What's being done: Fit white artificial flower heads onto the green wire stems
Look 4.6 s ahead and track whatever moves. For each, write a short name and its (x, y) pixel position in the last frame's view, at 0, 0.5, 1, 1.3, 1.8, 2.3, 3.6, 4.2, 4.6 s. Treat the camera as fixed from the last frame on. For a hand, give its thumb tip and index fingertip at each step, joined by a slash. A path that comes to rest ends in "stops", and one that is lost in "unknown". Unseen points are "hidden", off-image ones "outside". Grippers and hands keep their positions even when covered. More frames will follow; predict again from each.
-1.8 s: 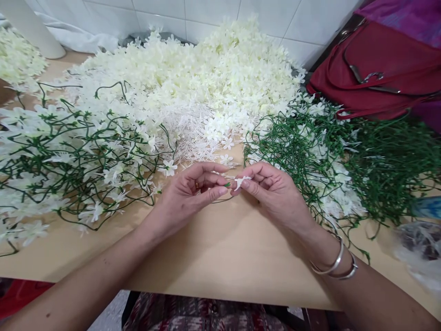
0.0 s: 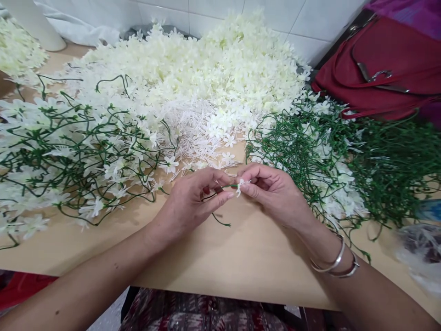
green wire stem: (214, 214) (211, 213) (212, 211) (216, 223) (204, 228) stops
white flower head: (240, 187) (236, 191) (233, 193) (240, 186) (242, 220) stops
white flower head: hidden hidden hidden hidden (211, 190) (212, 187) (234, 184) (238, 181) (246, 178)
left hand: (231, 192)/(229, 184) (228, 189)/(228, 195) (227, 189)/(227, 195) (226, 190)/(226, 196) (210, 174)/(212, 172) (215, 189)/(209, 187) (232, 186)/(239, 182) (238, 197)/(247, 177) (219, 180)/(220, 169)
right hand: (236, 185)/(240, 187) (233, 188)/(237, 189) (230, 189)/(235, 191) (236, 184)/(238, 180) (236, 179)/(228, 173) (256, 167)/(245, 166) (240, 187)/(236, 188) (245, 183)/(243, 187) (248, 179)/(257, 181)

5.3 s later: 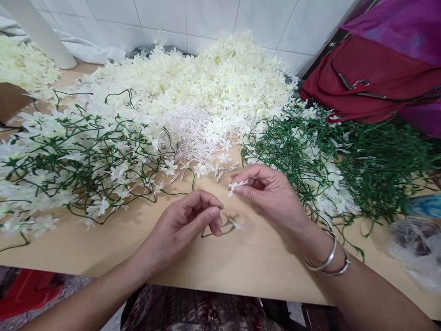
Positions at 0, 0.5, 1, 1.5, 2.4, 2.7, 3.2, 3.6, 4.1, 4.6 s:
green wire stem: (204, 234) (203, 229) (202, 237) (205, 232) (208, 236) (209, 240) (208, 242) (209, 243) (208, 242) (200, 243)
white flower head: (238, 225) (231, 235) (233, 239) (237, 231) (238, 236) (238, 242) (224, 246) (226, 247) (225, 246) (223, 251)
white flower head: (234, 187) (222, 200) (214, 207) (218, 200) (217, 201) (216, 208) (220, 205) (221, 205) (219, 207) (213, 196)
left hand: (222, 214)/(222, 218) (217, 202)/(215, 206) (215, 206)/(213, 215) (215, 207)/(216, 201) (212, 209)/(214, 212) (212, 211)/(215, 217) (215, 208)/(217, 212) (215, 209)/(216, 215) (214, 209)/(215, 218) (209, 201)/(214, 212)
right hand: (231, 188)/(237, 185) (221, 200)/(224, 201) (216, 203)/(218, 206) (217, 198)/(222, 199) (215, 202)/(218, 200) (216, 206)/(219, 208) (218, 207)/(225, 205) (219, 203)/(223, 206) (217, 203)/(221, 208) (224, 191)/(220, 187)

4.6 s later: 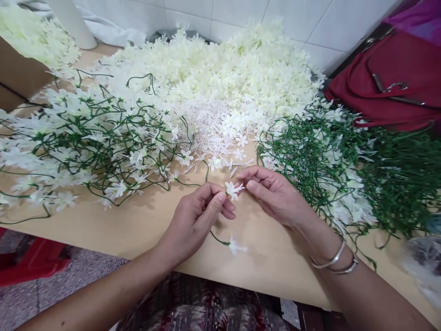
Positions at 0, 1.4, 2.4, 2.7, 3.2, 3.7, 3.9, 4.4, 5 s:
green stem with one white flower: (206, 179) (206, 179) (221, 198) (225, 204) (141, 189) stops
white flower head: hidden hidden (239, 162) (227, 158) (242, 172) (247, 175) (247, 177) (271, 162) (274, 159)
right hand: (243, 186)/(237, 182) (238, 189)/(236, 190) (242, 176)/(235, 173) (247, 177)/(243, 181) (247, 177)/(246, 178) (249, 178)/(251, 164) (249, 178)/(245, 170) (272, 162)/(275, 163) (276, 163)/(281, 162)

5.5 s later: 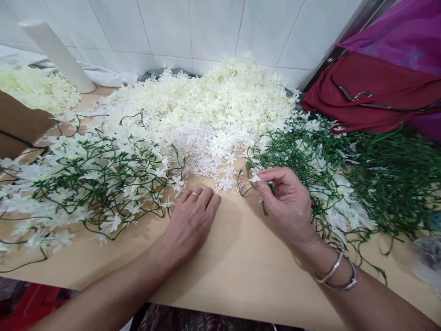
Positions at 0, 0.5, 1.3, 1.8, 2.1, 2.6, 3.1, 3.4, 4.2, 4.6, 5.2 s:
white flower head: (255, 178) (256, 175) (274, 167) (264, 172) (241, 198) (234, 206) (232, 208) (230, 210) (228, 202) stops
green wire stem: (240, 188) (240, 188) (246, 191) (238, 196) (217, 218) (218, 222) (217, 224) (217, 227) (216, 228) (217, 229) (215, 240)
pile of green stems with white flowers: (94, 184) (79, 165) (85, 166) stops
left hand: (207, 202)/(212, 204) (160, 173)/(166, 168) (245, 194)/(237, 190) (239, 181)/(236, 182) (221, 203)/(225, 202) (220, 206)/(224, 206) (222, 210)/(224, 212) (222, 210)/(224, 213) (222, 207)/(222, 214) (224, 210)/(224, 215) (221, 210)/(222, 218)
right hand: (259, 181)/(261, 180) (261, 178)/(262, 178) (277, 170)/(282, 171) (269, 175)/(270, 173) (241, 196)/(241, 196) (231, 204)/(233, 205) (229, 207)/(231, 209) (227, 208)/(230, 210) (228, 201)/(225, 197) (227, 205)/(231, 207) (233, 197)/(232, 197)

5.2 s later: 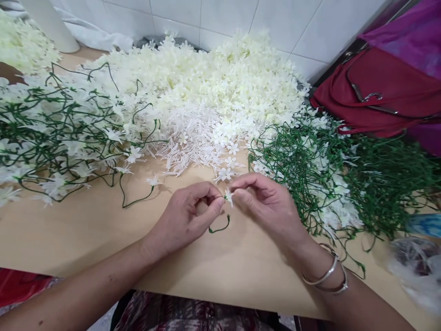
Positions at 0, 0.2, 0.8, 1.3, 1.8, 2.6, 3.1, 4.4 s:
white flower head: (229, 196) (237, 216) (235, 190) (235, 190) (235, 190) (235, 190) (235, 190) hidden
green wire stem: (214, 231) (220, 237) (231, 219) (231, 219) (231, 219) (231, 219) (231, 219) (255, 218)
white flower head: hidden hidden hidden hidden hidden (244, 159) (269, 166) (271, 167)
left hand: (223, 201)/(222, 209) (227, 212)/(224, 216) (215, 195)/(215, 193) (234, 216)/(233, 211) (246, 236)/(244, 230) (244, 156)/(244, 159) (273, 166)/(269, 166) (249, 216)/(245, 219)
right hand: (237, 188)/(235, 188) (250, 174)/(237, 170) (260, 171)/(254, 166) (263, 171)/(259, 173) (260, 172)/(257, 174) (265, 171)/(264, 172) (275, 172)/(277, 173) (273, 167)/(281, 170)

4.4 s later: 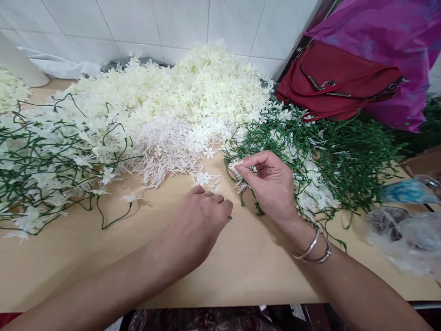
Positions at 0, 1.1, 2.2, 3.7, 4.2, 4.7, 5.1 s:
white flower head: hidden (215, 203) (216, 212) (213, 210) (176, 215) (127, 202) (127, 202)
green wire stem: (229, 217) (195, 211) (199, 216) (198, 215) (151, 223) (92, 211) (92, 211)
white flower head: (236, 166) (215, 191) (212, 196) (209, 195) (164, 195) (117, 184) (117, 184)
left hand: (227, 216)/(223, 219) (209, 192)/(208, 195) (208, 196)/(208, 199) (209, 195)/(208, 198) (154, 199)/(153, 201) (88, 188)/(101, 179) (192, 181)/(202, 177)
right hand: (238, 166)/(244, 167) (211, 194)/(220, 191) (207, 194)/(217, 193) (207, 193)/(213, 194) (219, 182)/(216, 182) (221, 180)/(212, 178) (226, 176)/(218, 178)

